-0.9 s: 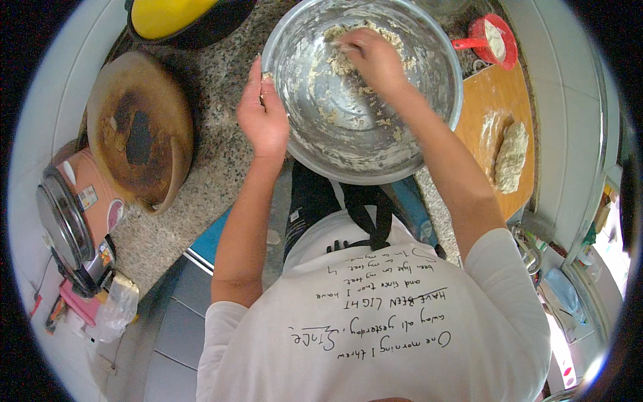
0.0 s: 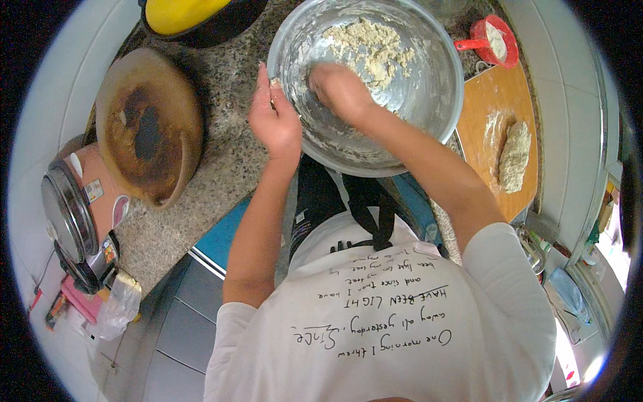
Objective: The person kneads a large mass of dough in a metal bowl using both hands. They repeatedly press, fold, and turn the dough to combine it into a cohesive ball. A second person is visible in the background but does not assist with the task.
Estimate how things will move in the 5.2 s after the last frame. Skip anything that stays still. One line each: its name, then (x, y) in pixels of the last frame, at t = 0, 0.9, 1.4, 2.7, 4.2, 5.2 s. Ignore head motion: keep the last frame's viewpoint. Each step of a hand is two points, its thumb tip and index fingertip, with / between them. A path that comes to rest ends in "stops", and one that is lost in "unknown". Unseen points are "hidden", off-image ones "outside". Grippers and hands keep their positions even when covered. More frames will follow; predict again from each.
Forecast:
large metal mixing bowl: (366, 82) (357, 76) (366, 79) (367, 77) (371, 70) (375, 61)
crumbly dough scraps: (369, 48) (348, 51) (335, 65) (356, 114) (383, 95) (393, 71)
left hand: (276, 84)/(263, 65) (266, 114)/(275, 104) (277, 42)/(271, 23) (272, 64)/(260, 42) (275, 60)/(264, 38) (264, 56)/(257, 37)
right hand: (321, 89)/(318, 83) (389, 62)/(375, 50) (362, 36)/(365, 22) (326, 54)/(322, 48) (355, 68)/(349, 63) (341, 97)/(332, 90)

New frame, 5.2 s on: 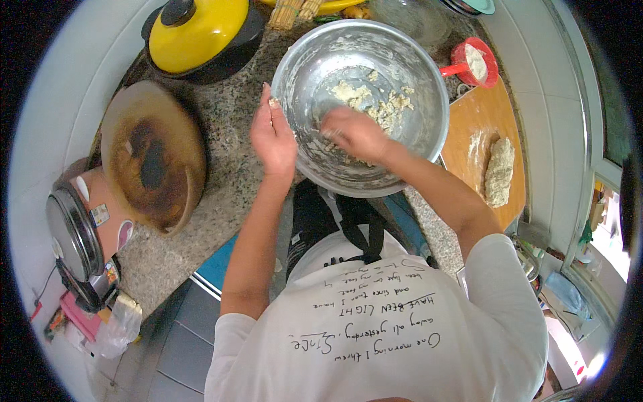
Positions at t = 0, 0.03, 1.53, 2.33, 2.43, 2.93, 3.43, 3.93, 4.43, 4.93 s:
large metal mixing bowl: (360, 108) (360, 107) (356, 106) (399, 96) (398, 86) (418, 74) (413, 78) (407, 73) (398, 75) (401, 81)
crumbly dough scraps: (376, 113) (378, 118) (374, 127) (406, 98) (395, 93) (398, 106) (385, 125) (383, 124) (373, 131) (391, 122)
left hand: (274, 104)/(268, 87) (271, 103)/(267, 87) (272, 94)/(270, 100) (333, 70)/(319, 69) (333, 60)/(319, 60) (359, 50)/(340, 47) (351, 58)/(332, 59) (341, 54)/(327, 55) (329, 61)/(317, 63) (338, 61)/(322, 62)
right hand: (334, 136)/(326, 131) (339, 126)/(332, 120) (347, 88)/(340, 75) (347, 88)/(344, 74) (344, 129)/(338, 117) (398, 77)/(401, 47) (393, 89)/(394, 60) (387, 89)/(389, 59) (364, 122)/(351, 99) (404, 117)/(393, 94)

